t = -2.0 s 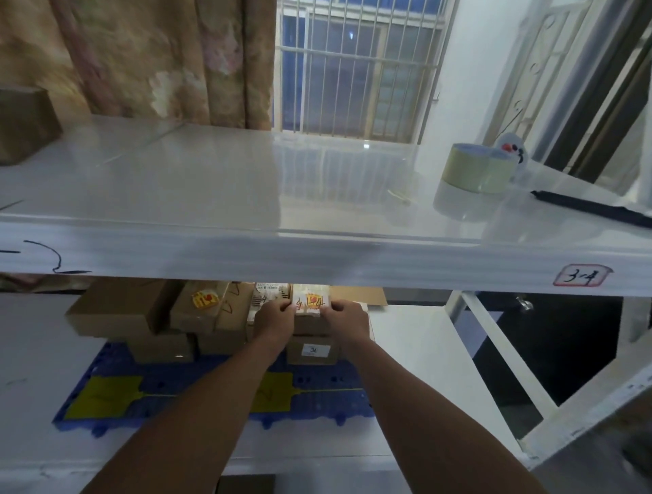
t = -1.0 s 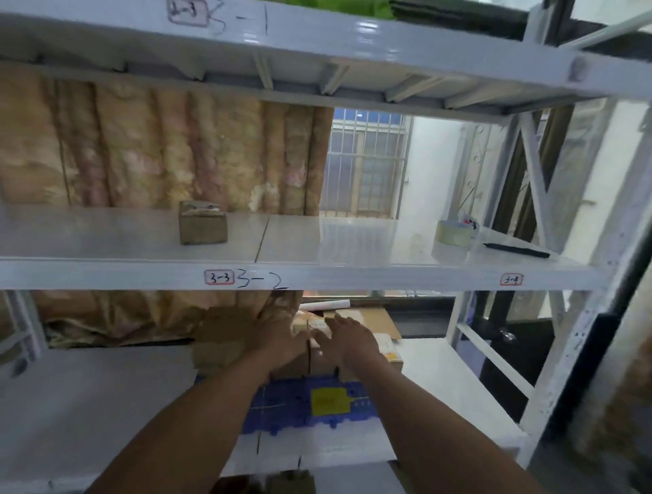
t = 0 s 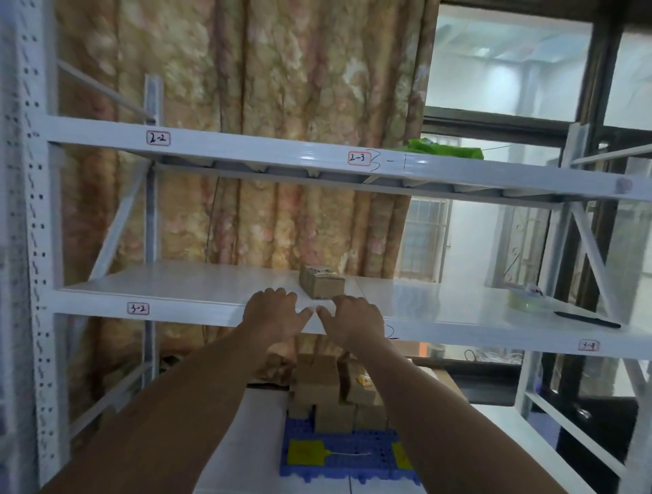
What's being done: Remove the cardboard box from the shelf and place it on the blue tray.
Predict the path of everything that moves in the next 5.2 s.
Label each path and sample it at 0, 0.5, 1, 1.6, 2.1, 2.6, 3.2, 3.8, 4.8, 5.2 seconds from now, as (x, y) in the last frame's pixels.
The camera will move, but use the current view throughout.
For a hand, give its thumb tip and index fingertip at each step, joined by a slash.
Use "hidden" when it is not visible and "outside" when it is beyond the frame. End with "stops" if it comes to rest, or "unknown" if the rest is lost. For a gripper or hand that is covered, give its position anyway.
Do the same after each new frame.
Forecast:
small cardboard box with white label marked 4-3: (322, 281) (316, 282) (285, 269) (203, 252) (331, 292) (530, 380) (549, 411) (489, 386) (466, 393) (464, 394)
left hand: (312, 305)/(291, 302) (287, 281)/(272, 275) (242, 266)/(234, 276) (172, 252)/(180, 256) (295, 296)/(302, 302) (495, 379)/(491, 402) (532, 409)/(531, 421) (483, 382)/(486, 393) (472, 407)/(466, 394) (465, 406)/(462, 394)
right hand: (320, 304)/(336, 304) (310, 266)/(331, 264) (267, 259)/(295, 265) (182, 249)/(198, 249) (303, 300)/(321, 302) (559, 398)/(555, 400) (567, 414)/(566, 421) (509, 383)/(506, 386) (478, 397)/(476, 396) (476, 401)/(471, 401)

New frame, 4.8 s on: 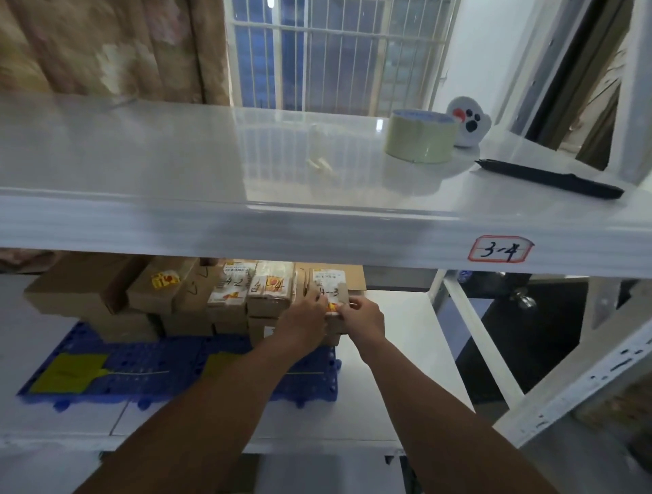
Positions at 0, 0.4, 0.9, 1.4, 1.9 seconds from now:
small cardboard box with white label marked 4-3: (330, 293) (325, 295) (322, 292) (324, 294) (307, 299)
left hand: (323, 317)/(325, 297) (311, 315)/(317, 297) (315, 319)/(321, 291) (322, 327)/(324, 298) (239, 336)/(238, 315)
right hand: (340, 302)/(345, 297) (338, 305)/(339, 302) (332, 301)/(336, 299) (340, 306)/(349, 302) (290, 317)/(295, 314)

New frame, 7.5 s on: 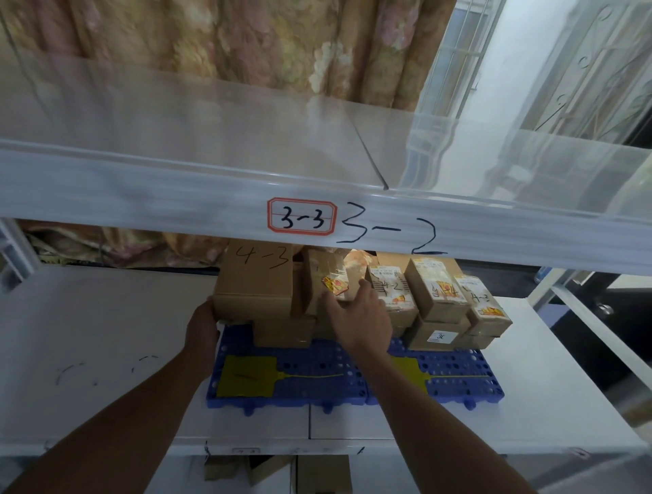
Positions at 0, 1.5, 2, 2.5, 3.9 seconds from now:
left hand: (215, 302)/(223, 303) (437, 354)/(393, 319) (441, 367)/(390, 329) (422, 344)/(385, 294) (418, 330)/(400, 291)
right hand: (328, 287)/(357, 282) (508, 374)/(505, 333) (528, 386)/(529, 347) (498, 368)/(516, 327) (495, 312)/(483, 305)

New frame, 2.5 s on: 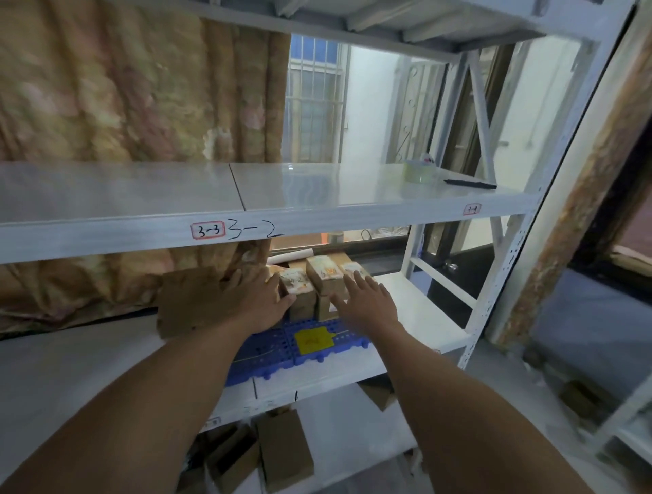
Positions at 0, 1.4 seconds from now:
left hand: (293, 289)/(276, 274) (317, 303)/(300, 281)
right hand: (333, 290)/(346, 272) (365, 279)/(361, 279)

